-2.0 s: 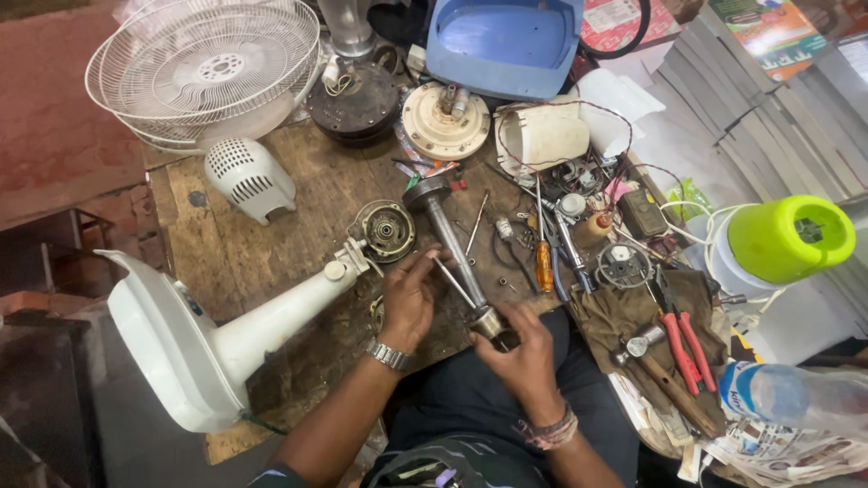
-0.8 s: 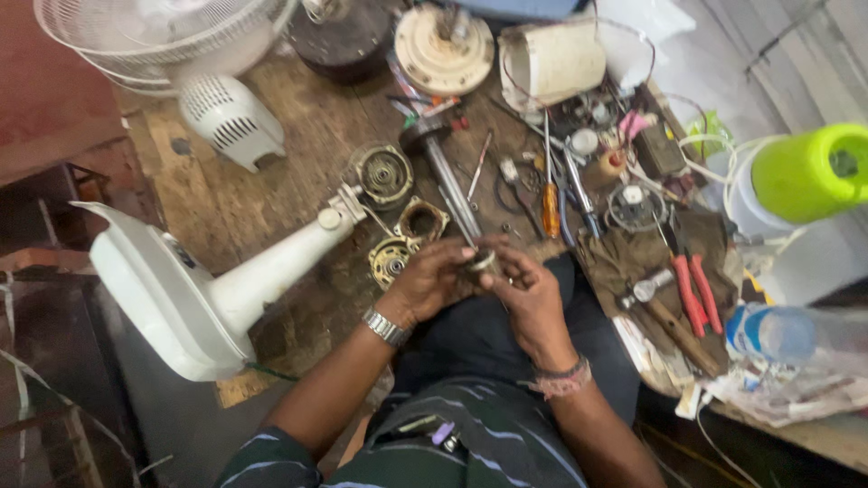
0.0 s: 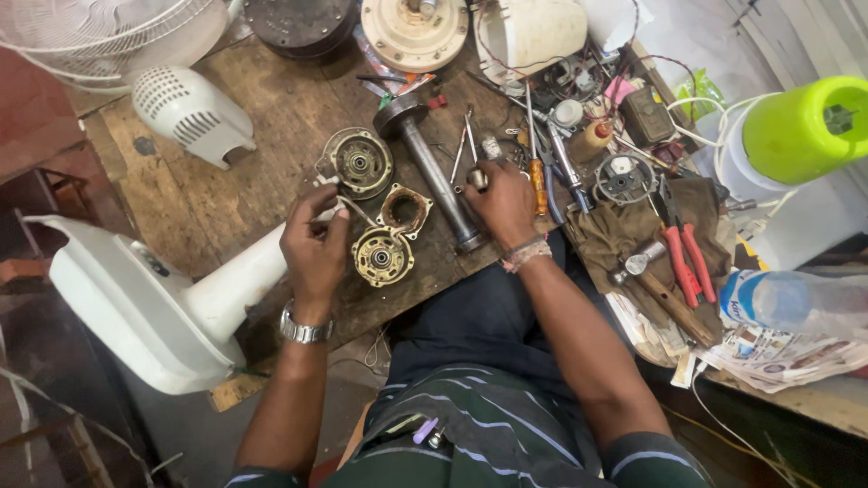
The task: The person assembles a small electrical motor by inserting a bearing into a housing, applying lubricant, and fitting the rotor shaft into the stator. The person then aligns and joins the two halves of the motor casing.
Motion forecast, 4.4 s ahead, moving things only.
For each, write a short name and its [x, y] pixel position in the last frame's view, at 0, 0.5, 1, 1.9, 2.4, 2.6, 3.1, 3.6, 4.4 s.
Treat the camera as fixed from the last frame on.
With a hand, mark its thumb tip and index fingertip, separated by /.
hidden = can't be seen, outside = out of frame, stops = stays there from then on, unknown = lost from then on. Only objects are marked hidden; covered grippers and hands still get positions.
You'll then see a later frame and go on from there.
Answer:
metal rotor with shaft: [477, 176] [444, 192] stops
white table fan body: [206, 301] [206, 301] [208, 299] [195, 226] [277, 178] [278, 186] stops
motor stator with copper windings: [404, 209] [404, 209] [401, 206] [416, 154] [403, 198] [393, 232] [390, 250] [397, 241] [402, 233]
round brass-coloured motor end cover: [381, 256] [381, 256] [381, 256] [366, 218] [349, 266] [340, 290] [337, 300] [340, 295] [346, 291]
left hand: [343, 212]/[332, 188] [341, 200]/[303, 155] [361, 164]/[357, 154] [294, 39]/[277, 22] [224, 142]/[120, 138] [277, 240]/[213, 208] [281, 267]/[350, 238] [290, 267]/[355, 232] [301, 264]/[360, 231]
right hand: [468, 186]/[480, 165] [432, 228]/[415, 191] [421, 218]/[414, 215] [431, 200]/[423, 166] [416, 249]/[410, 209] [401, 276]/[398, 241] [415, 287]/[417, 233] [458, 194]/[470, 165] [412, 229]/[412, 208]

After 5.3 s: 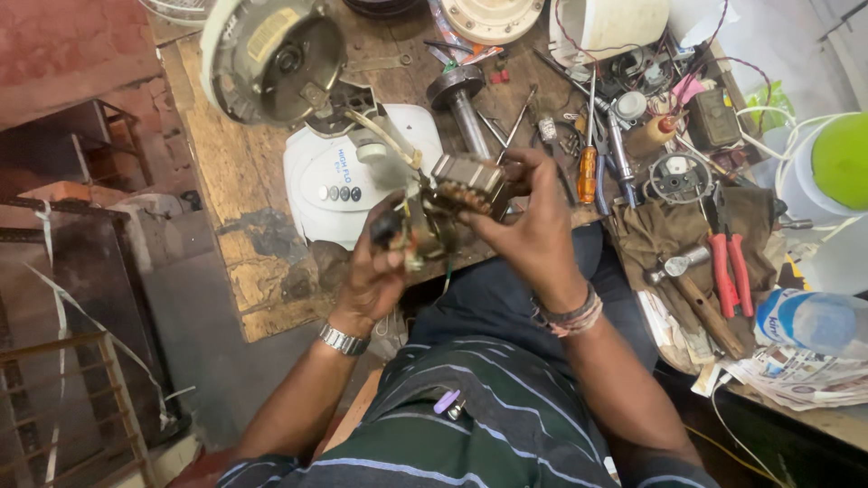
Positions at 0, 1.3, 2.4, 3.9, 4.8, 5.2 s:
motor stator with copper windings: [465, 184] [491, 224] [491, 221] [492, 218] [495, 208] [492, 205]
round brass-coloured motor end cover: [420, 233] [437, 226] [447, 225] [448, 222] [443, 228] [450, 221]
left hand: [393, 258]/[398, 203] [420, 243]/[447, 186] [473, 268]/[463, 178] [450, 237]/[453, 189] [456, 261]/[448, 186] [469, 256]/[450, 186]
right hand: [470, 217]/[511, 155] [485, 269]/[528, 225] [481, 266]/[524, 212] [475, 256]/[520, 208] [487, 238]/[530, 198] [467, 240]/[507, 169]

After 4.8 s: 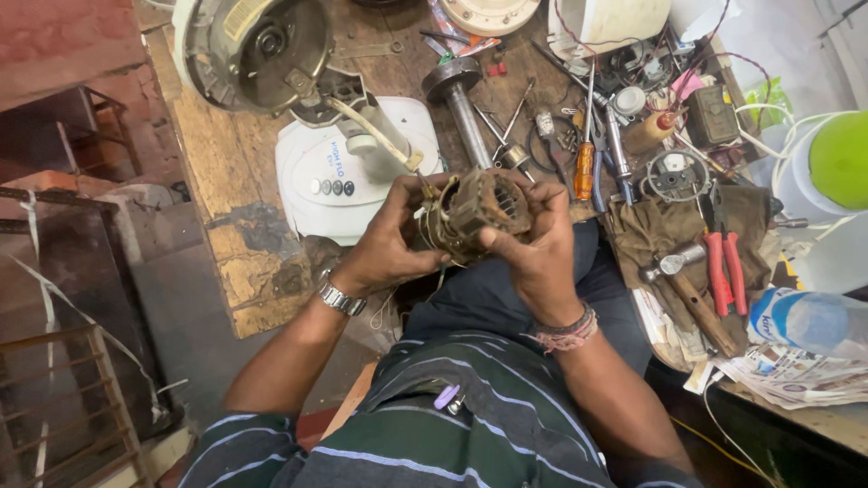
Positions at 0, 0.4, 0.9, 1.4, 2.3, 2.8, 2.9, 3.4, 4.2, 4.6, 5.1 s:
metal rotor with shaft: [513, 157] [513, 157] [516, 156] [533, 143] [488, 215] [476, 218] [477, 217] [485, 216] [495, 206] [504, 195] [482, 186]
motor stator with copper windings: [490, 206] [487, 202] [422, 196] [456, 220] [454, 224] [457, 224] [458, 224] [463, 221] [473, 216] [486, 207] [467, 196]
left hand: [450, 259]/[443, 182] [463, 254]/[445, 182] [415, 250]/[424, 170] [441, 266]/[441, 178] [444, 270]/[452, 177] [445, 269]/[452, 175] [448, 268]/[455, 174] [450, 268]/[459, 173] [454, 262]/[463, 167] [459, 257]/[466, 156] [450, 230]/[449, 166]
right hand: [482, 237]/[526, 196] [461, 238]/[503, 166] [509, 160]/[526, 132] [525, 143]/[525, 134] [487, 246]/[497, 201] [489, 244]/[485, 197] [492, 232]/[489, 200] [493, 221]/[499, 206] [495, 277]/[516, 164] [477, 254]/[511, 166] [465, 240]/[503, 164]

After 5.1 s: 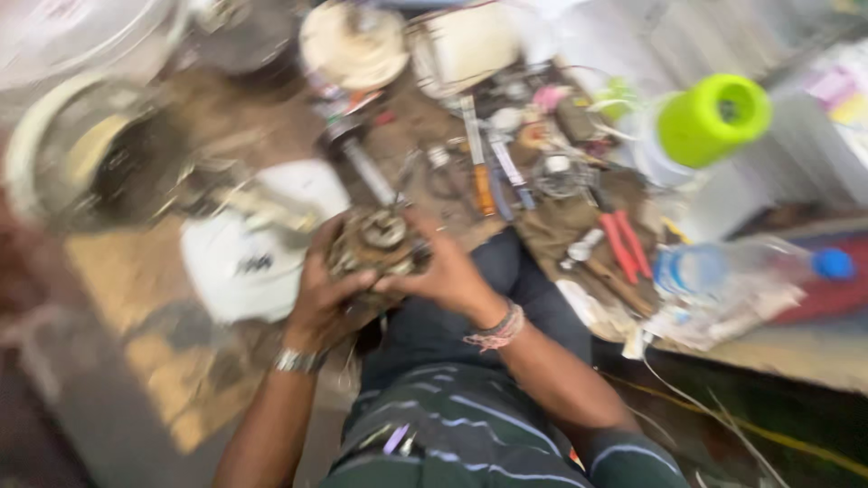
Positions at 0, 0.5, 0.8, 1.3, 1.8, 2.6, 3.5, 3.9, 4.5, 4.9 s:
metal rotor with shaft: [384, 230] [373, 247] [418, 222] [425, 176] [419, 184] [408, 202] [433, 183] [458, 198] [428, 225] [368, 212]
motor stator with copper windings: [376, 241] [363, 262] [364, 269] [353, 265] [362, 239] [338, 228] [317, 226] [315, 211] [322, 205] [336, 197]
round brass-coloured motor end cover: [353, 260] [350, 285] [359, 303] [354, 304] [367, 277] [355, 304] [354, 287] [362, 269] [368, 270] [378, 263]
left hand: [366, 277]/[353, 217] [363, 295]/[348, 225] [360, 301]/[353, 235] [340, 294]/[340, 238] [350, 259]/[347, 214] [301, 246]/[346, 210] [286, 240]/[327, 209] [289, 227]/[331, 203] [292, 225]/[333, 197] [306, 214]/[345, 194]
right hand: [385, 282]/[401, 205] [373, 219]/[363, 218] [448, 165]/[424, 171] [406, 148]/[413, 154] [396, 234]/[384, 190] [379, 174]/[372, 154] [447, 188]/[453, 187] [485, 209]/[481, 206] [457, 237]/[463, 228] [399, 222]/[409, 219]

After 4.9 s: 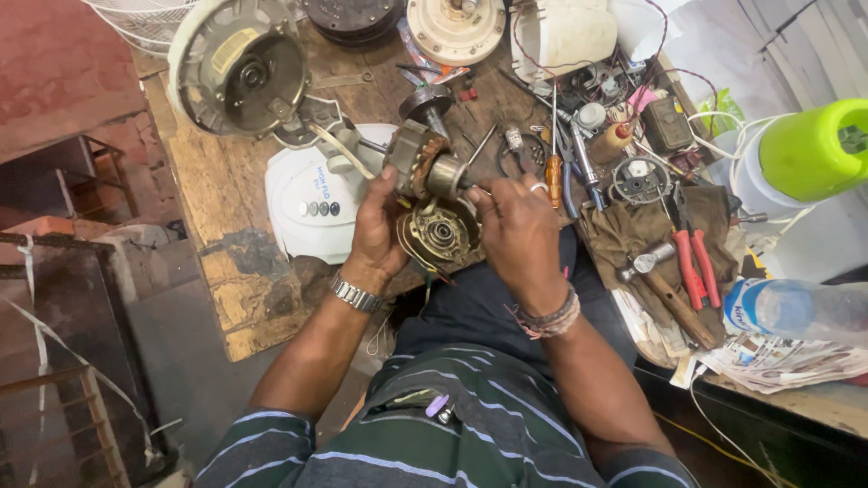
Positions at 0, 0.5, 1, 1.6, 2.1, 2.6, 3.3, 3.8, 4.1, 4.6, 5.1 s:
metal rotor with shaft: [445, 176] [444, 172] [454, 165] [558, 206] [497, 191] [489, 198] [487, 192] [483, 187] [486, 185] [513, 157] [394, 157]
motor stator with copper windings: [415, 159] [416, 156] [421, 148] [413, 155] [398, 180] [399, 180] [400, 181] [401, 182] [401, 182] [397, 190] hidden
round brass-coloured motor end cover: [442, 230] [441, 227] [443, 218] [431, 227] [408, 248] [408, 250] [406, 248] [404, 249] [402, 251] [385, 257] [401, 254]
left hand: [386, 169]/[423, 158] [389, 170]/[422, 161] [396, 164]/[427, 147] [381, 162]/[421, 149] [369, 186]/[395, 156] [369, 185]/[394, 149] [372, 188]/[398, 157] [372, 188]/[399, 159] [373, 187]/[403, 160] [371, 189]/[401, 178] [387, 182]/[412, 188]
right hand: [473, 192]/[484, 191] [468, 189]/[475, 185] [476, 184]/[484, 185] [582, 228]/[573, 232] [504, 205]/[510, 204] [513, 227]/[524, 220] [503, 213]/[513, 212] [486, 202]/[505, 196] [478, 191]/[499, 173] [518, 165]/[530, 149] [388, 173]/[393, 127]

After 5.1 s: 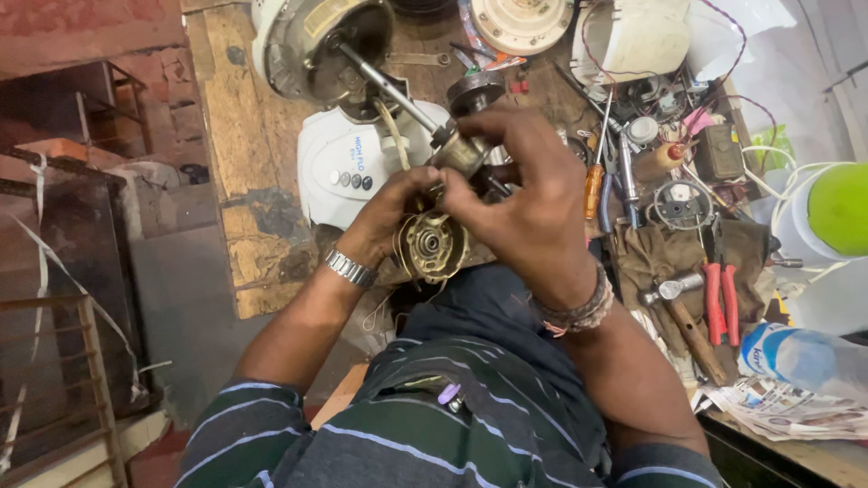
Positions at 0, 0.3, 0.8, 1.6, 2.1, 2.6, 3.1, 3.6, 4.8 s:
metal rotor with shaft: [458, 152] [431, 130] [383, 78] [385, 45] [385, 45] [374, 66] [373, 60] [378, 55] [397, 59]
white table fan body: [359, 119] [359, 119] [359, 119] [359, 119] [359, 119] [380, 121] [376, 119] [375, 120] [363, 134]
motor stator with copper windings: hidden hidden hidden [495, 161] [520, 142] [519, 94] [495, 125] [484, 116] [433, 93]
round brass-coloured motor end cover: [431, 245] [434, 247] [447, 246] [467, 248] [488, 221] [527, 195] [499, 205] [496, 197] [434, 204]
left hand: [431, 170]/[453, 180] [426, 165]/[456, 166] [451, 178]/[474, 169] [460, 170]/[491, 170] [400, 231]/[389, 208] [352, 37]/outside [347, 30]/outside [350, 26]/outside [370, 40]/outside
right hand: [450, 168]/[468, 122] [422, 161]/[434, 126] [370, 103]/[393, 43] [469, 212]/[526, 131] [497, 186]/[547, 112] [541, 135]/[555, 56] [479, 175]/[545, 89] [474, 158]/[529, 85] [460, 103]/[487, 41]

